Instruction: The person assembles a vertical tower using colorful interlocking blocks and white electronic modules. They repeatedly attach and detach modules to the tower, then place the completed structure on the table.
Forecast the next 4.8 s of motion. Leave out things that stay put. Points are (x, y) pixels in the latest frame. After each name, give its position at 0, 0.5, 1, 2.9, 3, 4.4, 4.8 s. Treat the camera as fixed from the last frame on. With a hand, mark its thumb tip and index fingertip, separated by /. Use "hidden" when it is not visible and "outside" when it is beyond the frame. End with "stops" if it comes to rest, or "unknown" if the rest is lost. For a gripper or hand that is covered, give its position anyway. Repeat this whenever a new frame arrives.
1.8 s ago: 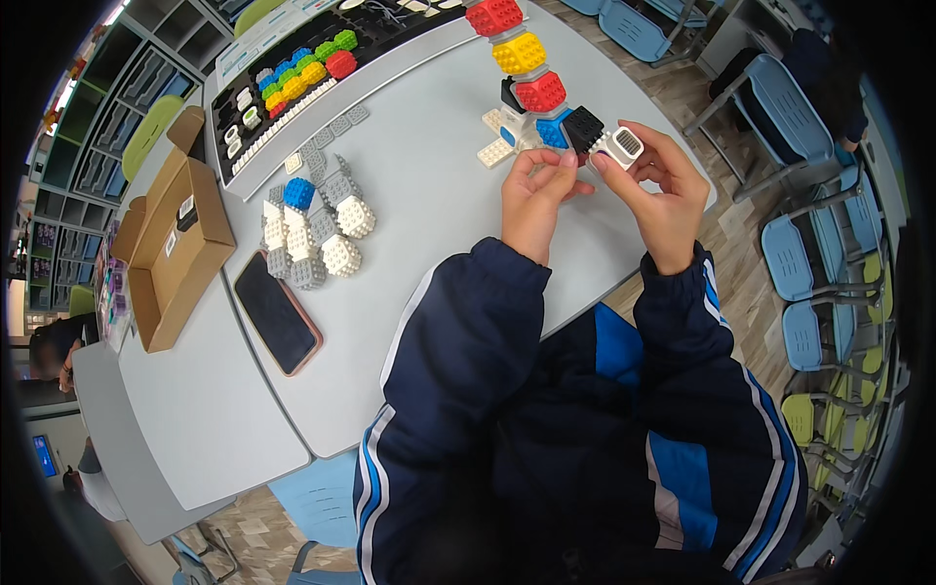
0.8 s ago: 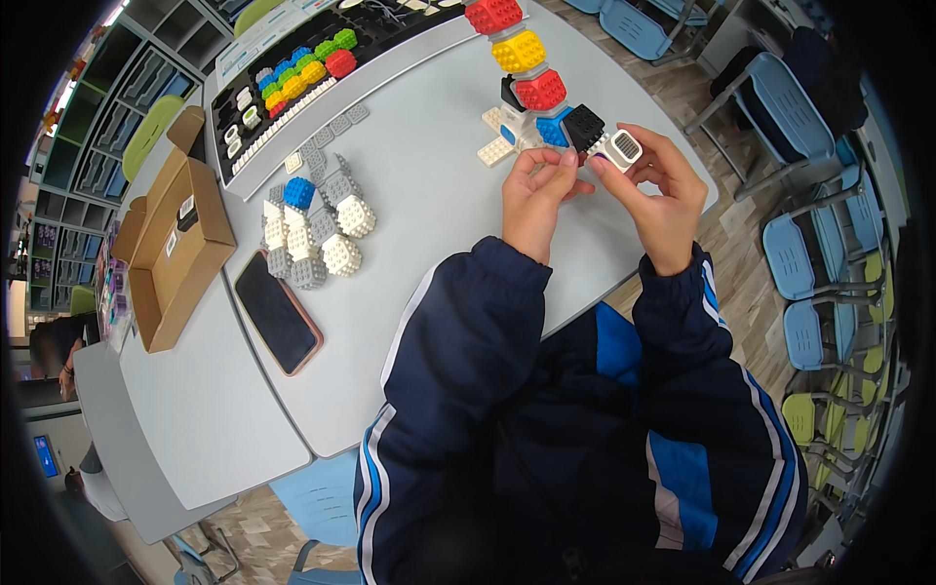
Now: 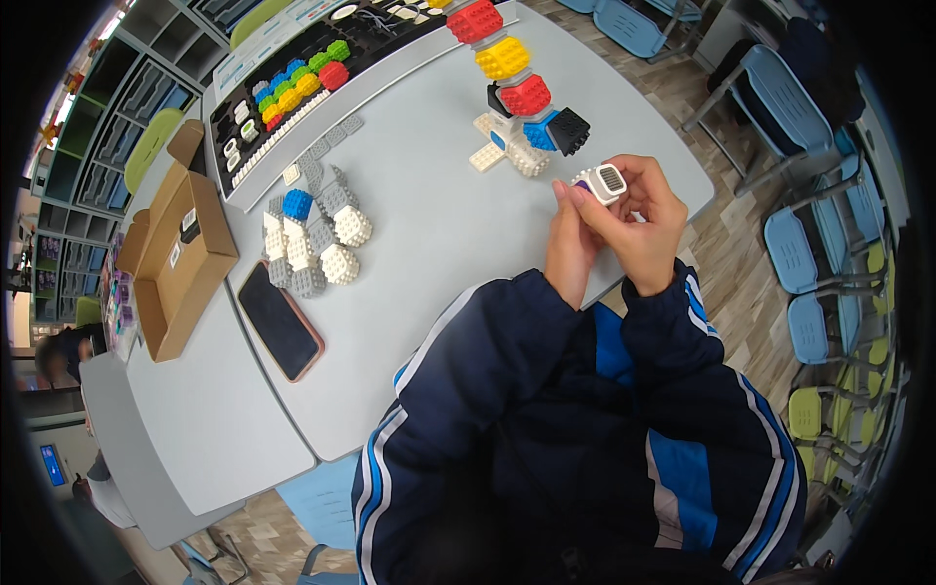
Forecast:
white and purple module with grille: (604, 183) (616, 203) (612, 226) (605, 245) (604, 247) (609, 167) (601, 154)
small gray connector plate: hidden (576, 212) hidden (589, 239) (589, 241) (591, 149) (582, 142)
left hand: (560, 180)/(612, 174) (550, 195)/(592, 226) (584, 212)/(591, 237) (631, 276)/(604, 259) (632, 278)/(604, 261) (525, 165)/(550, 167) (540, 166)/(540, 165)
right hand: (575, 193)/(605, 172) (609, 175)/(610, 173) (620, 205)/(599, 207) (631, 204)/(588, 222) (631, 204)/(588, 223) (578, 165)/(604, 141) (561, 160)/(593, 122)

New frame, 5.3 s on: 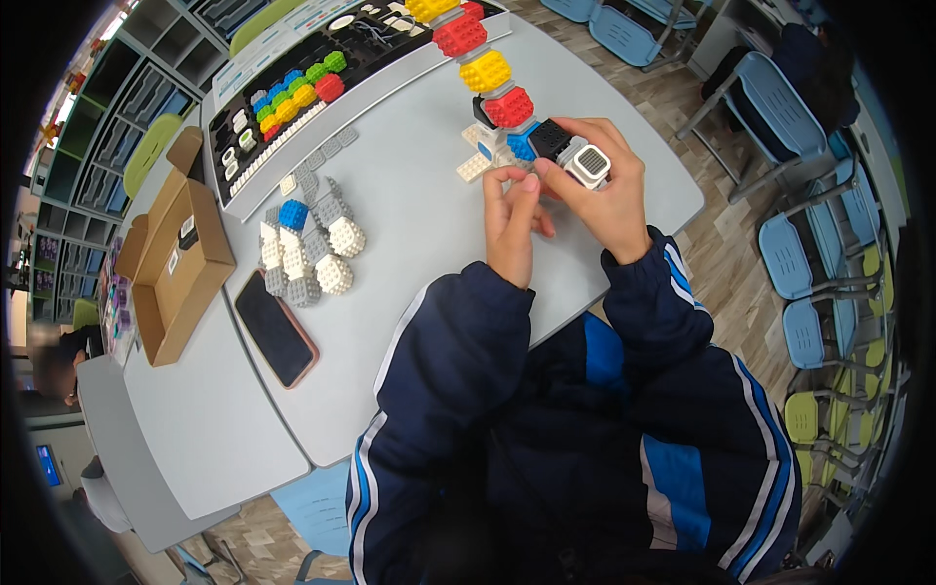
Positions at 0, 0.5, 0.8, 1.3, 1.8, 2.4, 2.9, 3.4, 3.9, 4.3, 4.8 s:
colorful interlocking block tower: (506, 105) (502, 104) (507, 107) (494, 109) (399, 152) (397, 187) (399, 196) (394, 189) (398, 162) (396, 160) (392, 155)
white and purple module with grille: (588, 164) (583, 162) (588, 166) (578, 161) (465, 229) (456, 301) (458, 309) (451, 301) (494, 223) (495, 193) (493, 170)
white module labeled 8144: hidden hidden hidden hidden (295, 20) hidden hidden hidden (259, 55) (243, 73) (229, 92)
small gray connector plate: (570, 151) (565, 150) (569, 154) (558, 150) (448, 210) (446, 277) (449, 286) (443, 279) (474, 210) (471, 186) (470, 166)
left hand: (527, 177)/(526, 177) (548, 185)/(513, 131) (553, 189)/(520, 131) (526, 191)/(516, 133) (443, 245)/(411, 176) (469, 335)/(405, 230) (467, 341)/(402, 239) (461, 334)/(401, 241) (450, 293)/(413, 231) (448, 235)/(392, 200) (450, 219)/(398, 194)
right hand: (545, 166)/(558, 121) (535, 160)/(551, 133) (542, 158)/(556, 141) (536, 156)/(552, 144) (445, 259)/(451, 186) (477, 300)/(421, 216) (482, 305)/(424, 221) (480, 311)/(423, 218) (495, 253)/(446, 164) (501, 228)/(448, 150) (501, 201)/(450, 136)

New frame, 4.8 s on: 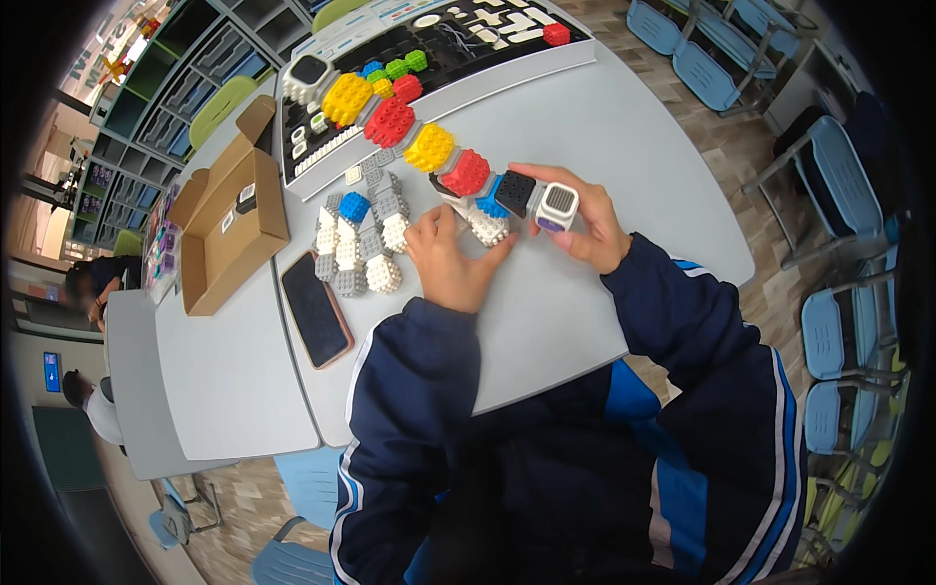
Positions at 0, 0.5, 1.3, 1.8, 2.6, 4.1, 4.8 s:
colorful interlocking block tower: (461, 171) (468, 159) (496, 170) (521, 200) (499, 190) (463, 234) (533, 220)
white and purple module with grille: (556, 208) (559, 135) (567, 119) (570, 120) (600, 157) (377, 278) (377, 275)
white module labeled 8144: (307, 79) (282, 142) (342, 190) (447, 262) (315, 214) (564, 105) (631, 122)
small gray connector plate: (535, 199) (540, 141) hidden hidden (580, 165) hidden hidden
left hand: (507, 241)/(461, 207) (507, 244)/(464, 214) (528, 268)/(490, 222) (542, 290)/(512, 240) (526, 266)/(485, 227) (504, 306)/(493, 240) (562, 310)/(521, 181)
right hand: (558, 240)/(521, 164) (573, 152)/(556, 118) (583, 131)/(561, 112) (591, 130)/(555, 114) (608, 176)/(599, 152) (556, 296)/(573, 228) (623, 106)/(642, 105)

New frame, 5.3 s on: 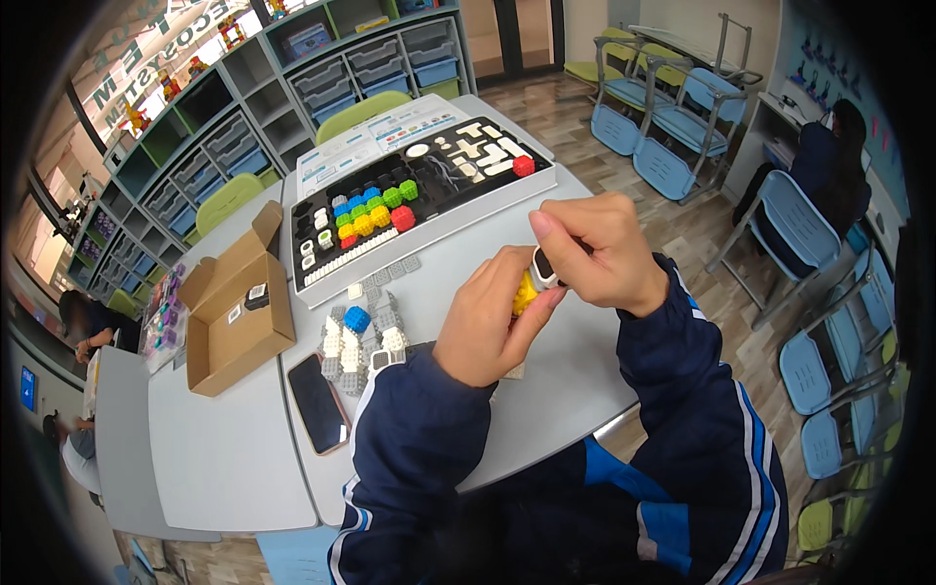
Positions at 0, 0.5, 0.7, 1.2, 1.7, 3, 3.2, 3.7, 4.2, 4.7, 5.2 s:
colorful interlocking block tower: (522, 292) (524, 294) (519, 290) (527, 298) (510, 283) (496, 268) (492, 266) (482, 260) (493, 284) (460, 314) (499, 305)
white and purple module with grille: (383, 361) (383, 358) (383, 356) (385, 351) (382, 346) (381, 350) (369, 348) (382, 359) (393, 368) (404, 376) (534, 382)
white module labeled 8144: (546, 266) (552, 263) (547, 259) (571, 232) (549, 206) (520, 226) (520, 228) (521, 207) (535, 205) (510, 184) (455, 164)
small gray connector plate: hidden hidden hidden hidden hidden hidden hidden hidden hidden (416, 364) (526, 366)
left hand: (558, 300)/(543, 264) (557, 297)/(545, 262) (552, 290)/(540, 256) (554, 291)/(548, 256) (554, 294)/(527, 246) (541, 272)/(504, 245) (535, 265)/(496, 238) (529, 256)/(496, 227) (514, 308)/(460, 234) (393, 351)/(401, 327) (500, 354)/(497, 343)
right hand: (536, 225)/(551, 249) (541, 213)/(560, 249) (535, 210)/(556, 243) (540, 174)/(547, 230) (552, 208)/(541, 174) (530, 255)/(505, 202) (527, 251)/(501, 200) (561, 207)/(497, 180) (536, 239)/(482, 178) (514, 226)/(472, 195) (491, 178)/(453, 185)

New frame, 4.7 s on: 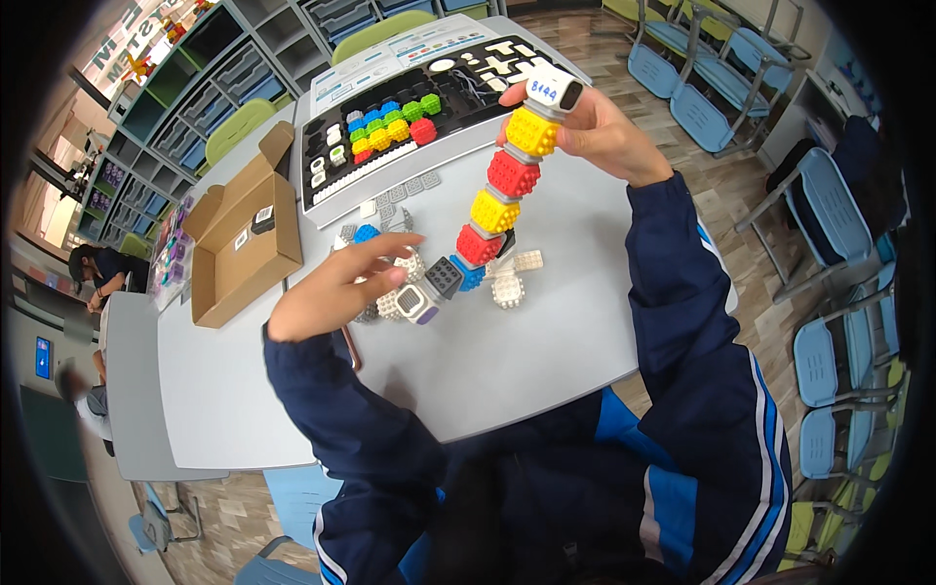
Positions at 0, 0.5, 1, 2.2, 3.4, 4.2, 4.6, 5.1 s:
colorful interlocking block tower: (484, 234) (528, 229) (545, 234) (484, 237) (495, 185) (490, 199) stops
white and purple module with grille: (415, 303) (561, 322) (577, 324) (536, 322) (583, 200) (534, 271) (547, 254) (540, 263)
white module labeled 8144: (551, 91) (485, 67) (497, 64) (403, 74) (357, 106) (429, 55) (409, 58) (420, 55)
small gray connector plate: (430, 290) (554, 301) (570, 304) (529, 305) (564, 198) hidden hidden hidden
left hand: (405, 273)/(415, 248) (526, 284)/(523, 271) (551, 287)/(548, 231) (485, 260)/(483, 242) (514, 239)/(497, 217) (501, 240)/(500, 212) stops
right hand: (554, 138)/(505, 102) (528, 85)/(482, 93) (501, 113)/(494, 97) (526, 315)/(488, 203) (559, 215)/(552, 162) (533, 291)/(516, 240) (547, 274)/(528, 228) (540, 280)/(526, 237)

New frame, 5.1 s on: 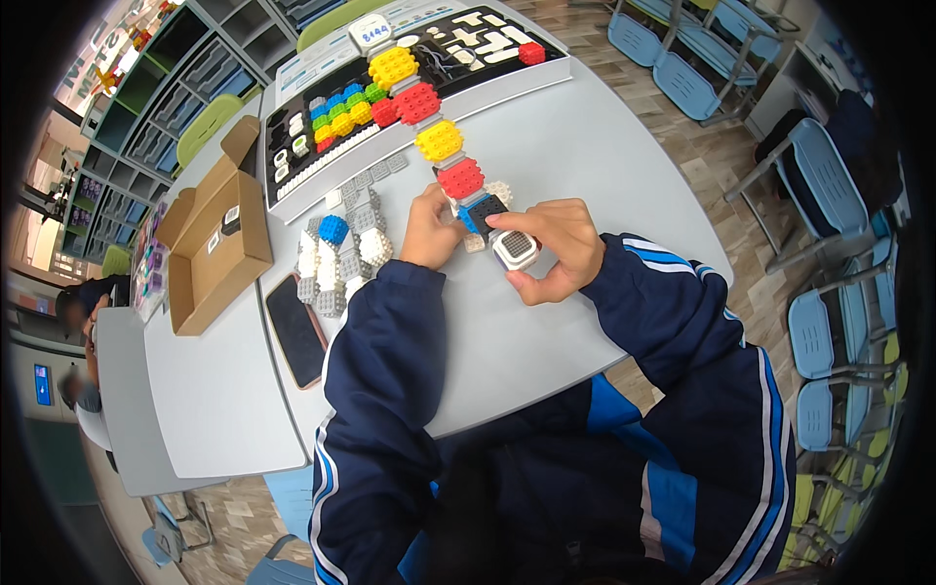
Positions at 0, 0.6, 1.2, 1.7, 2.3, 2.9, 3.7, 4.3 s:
colorful interlocking block tower: (458, 174) (465, 176) (480, 171) (477, 170) (481, 169) (464, 156) stops
white and purple module with grille: (515, 247) (564, 208) (502, 260) (505, 256) (509, 252) (391, 208) (382, 195) (382, 195)
white module labeled 8144: (371, 32) (315, 91) (428, 8) (425, 10) (425, 10) (544, 14) (560, 27) (560, 27)
small gray connector plate: hidden (541, 204) (515, 225) (499, 238) (505, 234) (407, 199) (399, 187) (399, 187)
left hand: (477, 222)/(474, 192) (479, 235)/(461, 184) (462, 203)/(467, 191) (461, 202)/(466, 185) (495, 247)/(472, 175) (466, 225)/(446, 204) stops
right hand: (517, 266)/(497, 220) (559, 214)/(542, 183) (499, 289)/(490, 238) (514, 300)/(491, 189) (508, 208)/(496, 175) (508, 211)/(518, 201) (504, 223)/(507, 220) (506, 224)/(502, 215)

